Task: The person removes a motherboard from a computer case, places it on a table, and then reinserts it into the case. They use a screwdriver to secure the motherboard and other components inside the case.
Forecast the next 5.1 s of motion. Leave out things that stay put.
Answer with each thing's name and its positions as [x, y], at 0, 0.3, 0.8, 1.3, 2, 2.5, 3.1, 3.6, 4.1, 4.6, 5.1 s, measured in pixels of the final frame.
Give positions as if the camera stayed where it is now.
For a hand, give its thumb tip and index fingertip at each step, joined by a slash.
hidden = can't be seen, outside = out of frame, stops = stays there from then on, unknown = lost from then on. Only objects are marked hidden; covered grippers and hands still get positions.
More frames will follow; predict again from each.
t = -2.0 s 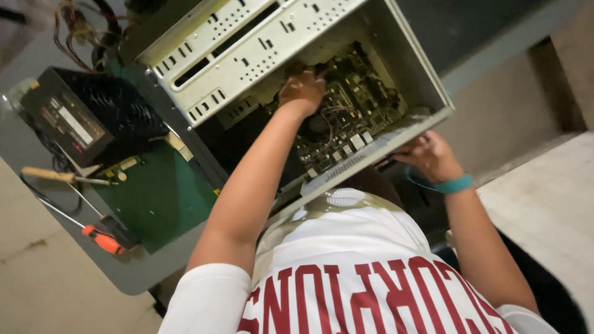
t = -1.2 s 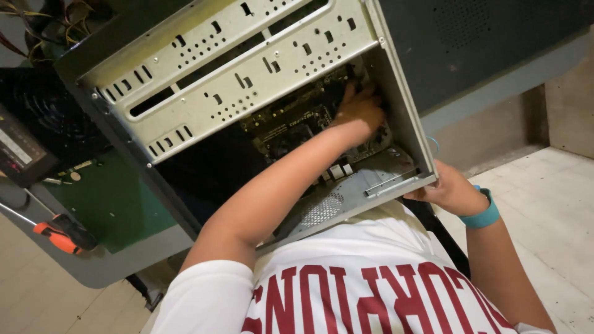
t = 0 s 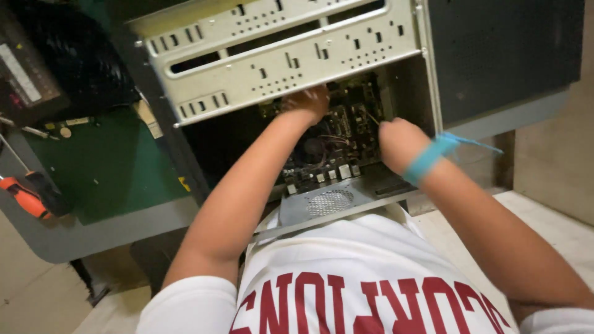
motherboard with fan: [327, 137] [335, 135] [337, 134] [335, 136] [332, 133] [326, 131] [337, 134] [342, 137] [337, 139] [339, 135] [326, 136]
left hand: [324, 111]/[339, 102] [328, 107]/[336, 101] [335, 94]/[339, 98] [330, 85]/[333, 100] [402, 113]/[404, 111] [380, 116]/[388, 117] [310, 107]/[325, 95] [308, 113]/[297, 102] [314, 115]/[334, 92] [305, 118]/[311, 120] [284, 128]/[294, 125]
right hand: [386, 144]/[388, 141] [391, 131]/[394, 125] [394, 125]/[403, 125] [419, 145]/[423, 133] [378, 177]/[393, 189] [422, 167]/[407, 160] [405, 149]/[410, 155] [405, 148]/[408, 147] [401, 130]/[401, 131] [357, 151]/[354, 132] [436, 133]/[462, 128]

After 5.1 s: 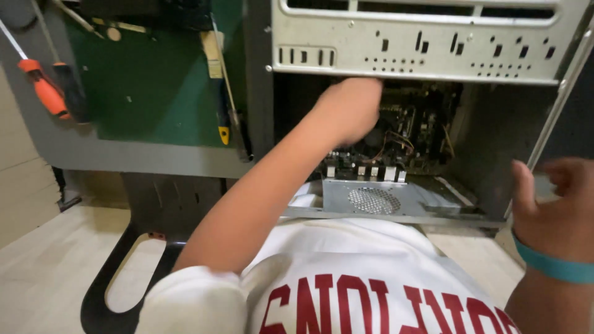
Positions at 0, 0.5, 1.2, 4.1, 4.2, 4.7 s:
blue and yellow paintbrush: [217, 85] [217, 85] [228, 75] [406, 108] [410, 113] [485, 134]
left hand: [360, 106]/[370, 107] [270, 145]/[250, 109] [232, 107]/[217, 97] outside/[63, 268] [164, 254]/[200, 243] [336, 202]/[326, 203]
right hand: [516, 166]/[549, 171] [507, 163]/[525, 190] [506, 185]/[505, 185] [396, 117]/[395, 103] [407, 122]/[404, 104] [483, 133]/[480, 124]

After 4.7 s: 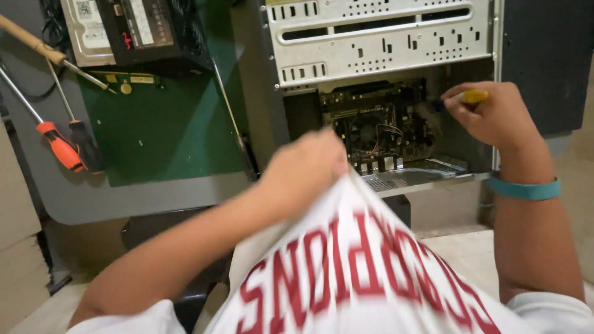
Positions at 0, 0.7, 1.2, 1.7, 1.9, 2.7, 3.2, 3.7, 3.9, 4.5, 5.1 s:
blue and yellow paintbrush: [447, 102] [456, 142] [443, 139] [357, 164] [341, 164] [354, 151] [432, 152] [500, 159] [505, 156] [168, 144] [204, 123]
left hand: [346, 174]/[338, 177] [347, 122]/[346, 110] [329, 115]/[329, 116] [317, 105]/[324, 105] [304, 103]/[314, 102] [298, 102]/[309, 102] [370, 98]/[372, 99] [401, 135]/[379, 113] [392, 142]/[383, 109] [204, 139]/[220, 142] [222, 131]/[208, 125]
right hand: [446, 102]/[442, 97] [446, 139]/[444, 144] [437, 143]/[440, 143] [368, 176]/[360, 169] [351, 173]/[343, 167] [361, 162]/[358, 158] [437, 160]/[432, 158] [498, 165]/[485, 156] [511, 163]/[499, 157] [350, 194]/[334, 177] [402, 188]/[401, 167]

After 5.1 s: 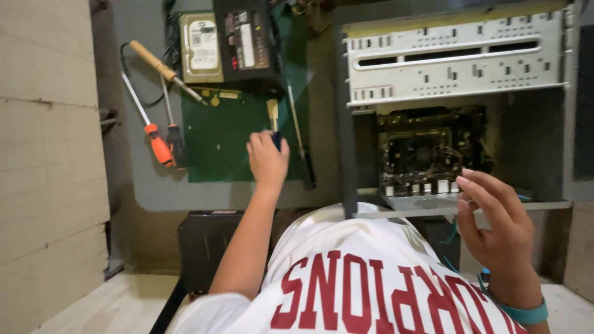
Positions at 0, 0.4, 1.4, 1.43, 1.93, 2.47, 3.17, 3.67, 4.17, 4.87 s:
long clear-handled screwdriver: [301, 144] [296, 137] outside outside outside outside outside outside [579, 130] [591, 146]
small screw: hidden hidden hidden hidden hidden outside [547, 130] [450, 105] [427, 107] [444, 112]
left hand: [285, 143]/[274, 136] [306, 167]/[299, 151] outside outside [540, 82]/[548, 87] outside [540, 137]/[544, 133] [445, 108]/[449, 104] [425, 115]/[428, 109] [437, 119]/[437, 106]
right hand: [461, 202]/[461, 181] [548, 191]/[543, 172] outside outside outside outside outside outside outside outside

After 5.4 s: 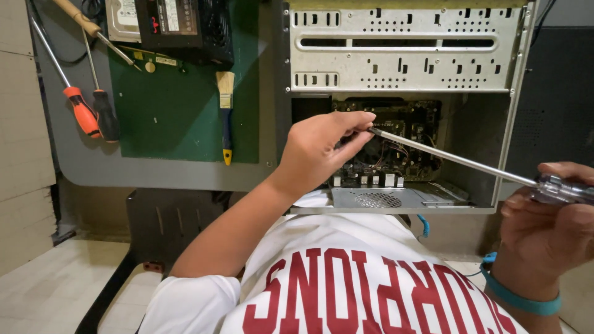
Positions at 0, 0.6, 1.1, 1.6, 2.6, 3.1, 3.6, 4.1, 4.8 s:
long clear-handled screwdriver: [510, 177] [513, 172] [513, 170] [477, 140] [450, 125] [462, 121] [468, 121] [455, 123] [425, 110]
small screw: [371, 129] [377, 141] [378, 131] [365, 113] [368, 101] [385, 99] [390, 100] [381, 102] hidden
left hand: [370, 136]/[371, 120] [371, 146]/[370, 133] [375, 138]/[371, 120] [346, 148]/[337, 125] [337, 125]/[334, 113] [326, 125]/[328, 112] [335, 125]/[335, 120] [337, 124]/[335, 118] [333, 134]/[333, 119]
right hand: [574, 210]/[572, 175] [575, 190]/[571, 168] [572, 191]/[577, 172] [473, 143]/[502, 128] [437, 133]/[464, 113] [450, 127]/[477, 107] [454, 127]/[482, 109] [438, 130]/[463, 109] [410, 119]/[428, 97]

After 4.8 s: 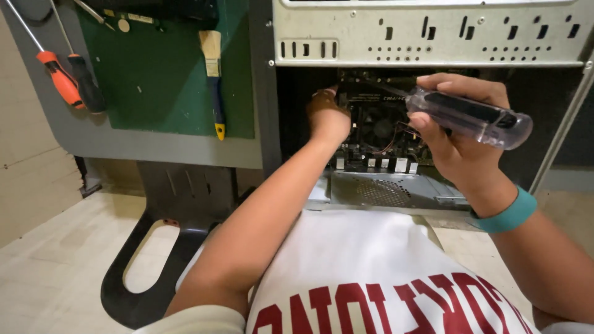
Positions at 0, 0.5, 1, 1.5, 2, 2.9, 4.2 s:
long clear-handled screwdriver: [441, 107] [421, 101] [415, 100] [419, 101] [411, 99] [508, 120] [517, 156]
left hand: [338, 108]/[339, 89] [344, 114]/[340, 90] [347, 114]/[351, 95] [349, 110]/[346, 88] [346, 92]/[345, 89] [356, 82]/[367, 80] [356, 84]/[370, 78]
right hand: [420, 117]/[448, 89] [399, 111]/[427, 82] [393, 111]/[418, 82] [397, 111]/[423, 82] [391, 110]/[418, 82] [541, 131]/[570, 102] [564, 189]/outside

